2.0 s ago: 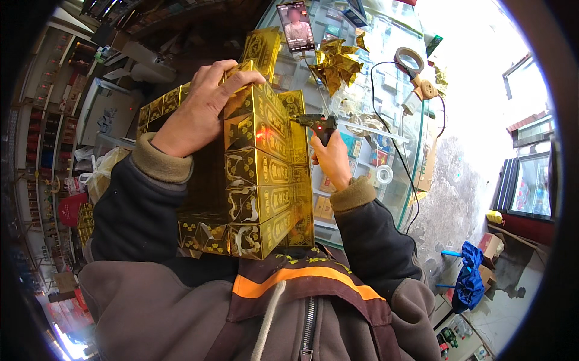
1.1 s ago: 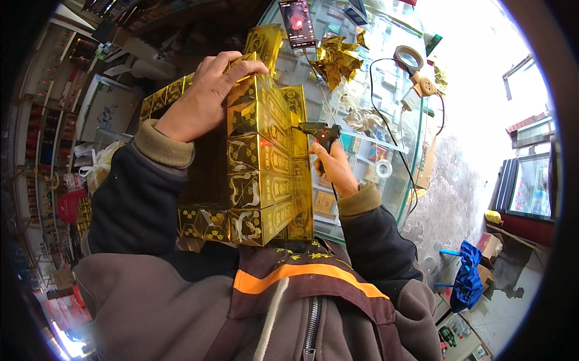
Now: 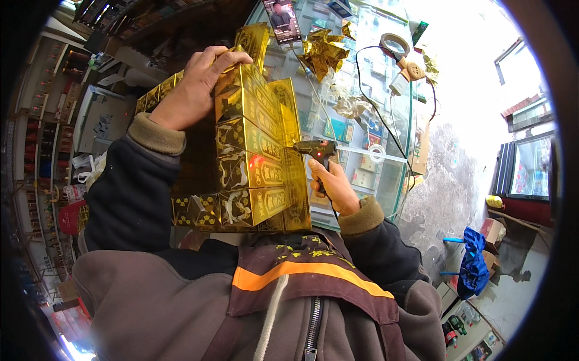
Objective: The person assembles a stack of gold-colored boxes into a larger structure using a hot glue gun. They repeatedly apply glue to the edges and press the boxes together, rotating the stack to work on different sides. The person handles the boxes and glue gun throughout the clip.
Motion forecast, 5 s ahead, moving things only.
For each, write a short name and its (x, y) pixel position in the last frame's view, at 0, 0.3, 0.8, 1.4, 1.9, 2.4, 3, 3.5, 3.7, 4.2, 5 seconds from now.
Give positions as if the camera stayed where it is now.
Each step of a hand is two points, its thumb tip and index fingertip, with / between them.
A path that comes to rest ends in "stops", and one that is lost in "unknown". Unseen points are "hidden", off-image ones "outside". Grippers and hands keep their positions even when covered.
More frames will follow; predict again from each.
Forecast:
black hot glue gun: (319, 150) (322, 154) (321, 167) (324, 182) (325, 197) (327, 204) (325, 206) (327, 205) (328, 204) (328, 179) (328, 129)
large structure of gold boxes: (231, 147) (231, 147) (232, 146) (232, 148) (231, 149) (231, 148) (232, 150) (231, 155) (231, 155) (230, 158) (227, 165)
left hand: (228, 87)/(248, 60) (228, 87)/(248, 59) (228, 86)/(249, 59) (231, 87)/(248, 58) (234, 85)/(251, 57) (229, 83)/(247, 57) (222, 76)/(249, 48) (266, 73)/(214, 50) (265, 75)/(213, 52) unknown
right hand: (312, 158)/(314, 171) (315, 163)/(312, 180) (317, 171)/(313, 190) (318, 189)/(316, 207) (319, 206)/(318, 221) (320, 213)/(319, 228) (320, 214)/(317, 225) (321, 215)/(320, 223) (320, 217)/(322, 223) (324, 195)/(330, 188) (335, 133)/(322, 145)

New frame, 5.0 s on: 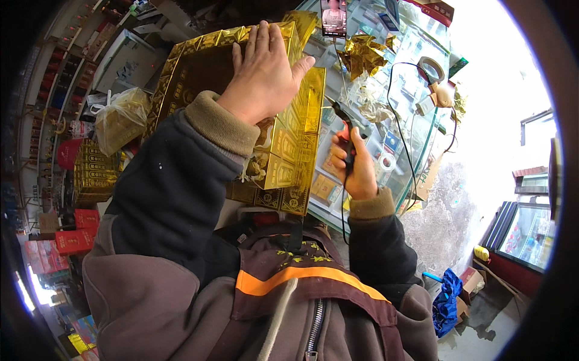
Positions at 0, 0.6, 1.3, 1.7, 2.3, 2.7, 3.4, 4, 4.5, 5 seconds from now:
black hot glue gun: (349, 125) (330, 154) (375, 171) (380, 176) (406, 125) (389, 108) (347, 136) (345, 141) (337, 148) (363, 161)
large structure of gold boxes: (246, 124) (246, 125) (243, 104) stops
left hand: (312, 61)/(270, 24) (313, 62)/(270, 22) (347, 117)/(352, 93) (341, 135)/(339, 127) (340, 118)/(330, 112) (343, 114)/(328, 108) (356, 92)/(326, 96) (352, 90)/(337, 87) (341, 107)/(338, 97) (328, 96)/(321, 92)
right hand: (354, 130)/(339, 138) (332, 161)/(322, 171) (362, 186)/(376, 178) (371, 190)/(383, 181) (402, 142)/(375, 132) (390, 126)/(354, 109) (337, 137)/(329, 142) (353, 162)/(356, 130) (356, 166)/(350, 135) (374, 181)/(377, 152)

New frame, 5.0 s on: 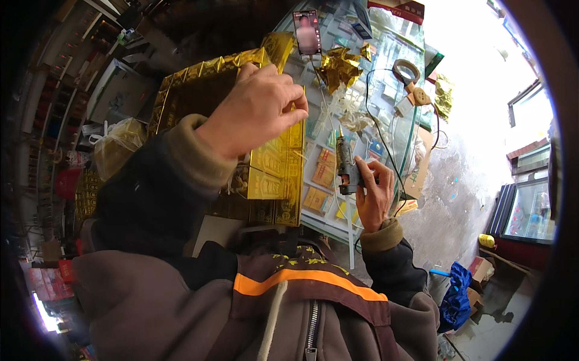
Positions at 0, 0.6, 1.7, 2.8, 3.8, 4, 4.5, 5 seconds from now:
black hot glue gun: (346, 168) (363, 184) (325, 168) (299, 173) (321, 161) (318, 156) (315, 155) (320, 157)
left hand: (302, 113)/(296, 110) (300, 176)/(296, 175) (274, 69)/(257, 42) (284, 75)/(262, 49) stops
right hand: (360, 186)/(358, 158) (366, 202)/(375, 179) (319, 175)/(315, 182) (324, 188)/(311, 167) (316, 176)/(319, 171) (314, 171)/(316, 168) (310, 169)/(314, 160) (315, 170)/(313, 172)

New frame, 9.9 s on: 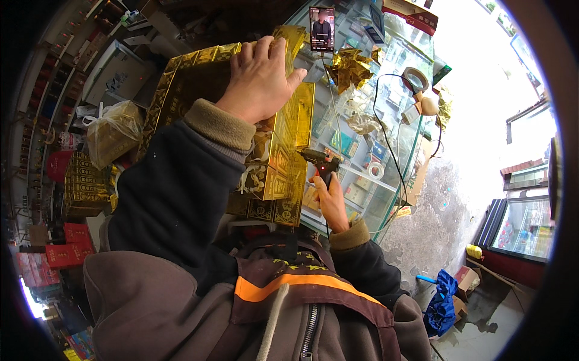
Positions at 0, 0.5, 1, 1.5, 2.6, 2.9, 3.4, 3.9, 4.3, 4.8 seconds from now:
black hot glue gun: (323, 162) (326, 163) (321, 167) (322, 168) (327, 153) (325, 146) (323, 160) (324, 160) (327, 163) (325, 152)
right hand: (316, 177)/(316, 177) (319, 177)/(316, 177) (314, 180)/(313, 180) (317, 181)/(316, 179) (328, 163)/(319, 169) (322, 157)/(320, 158) (319, 173)/(318, 174) (319, 173)/(318, 172) (322, 177)/(319, 177) (319, 168)/(320, 165)

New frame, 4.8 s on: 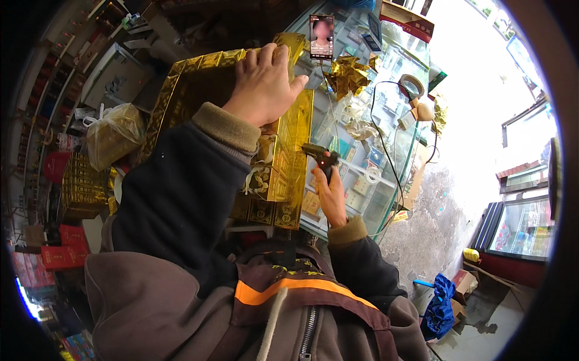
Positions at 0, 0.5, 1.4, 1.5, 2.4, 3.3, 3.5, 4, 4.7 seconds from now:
black hot glue gun: (323, 157) (318, 167) (320, 175) (323, 181) (313, 208) (317, 203) (322, 195) (322, 190) (322, 198)
right hand: (317, 173)/(319, 170) (313, 181)/(316, 175) (317, 188)/(320, 176) (320, 194)/(323, 180) (310, 221)/(314, 207) (313, 215)/(315, 204) (317, 208)/(315, 208) (318, 202)/(316, 206) (317, 211)/(318, 213)

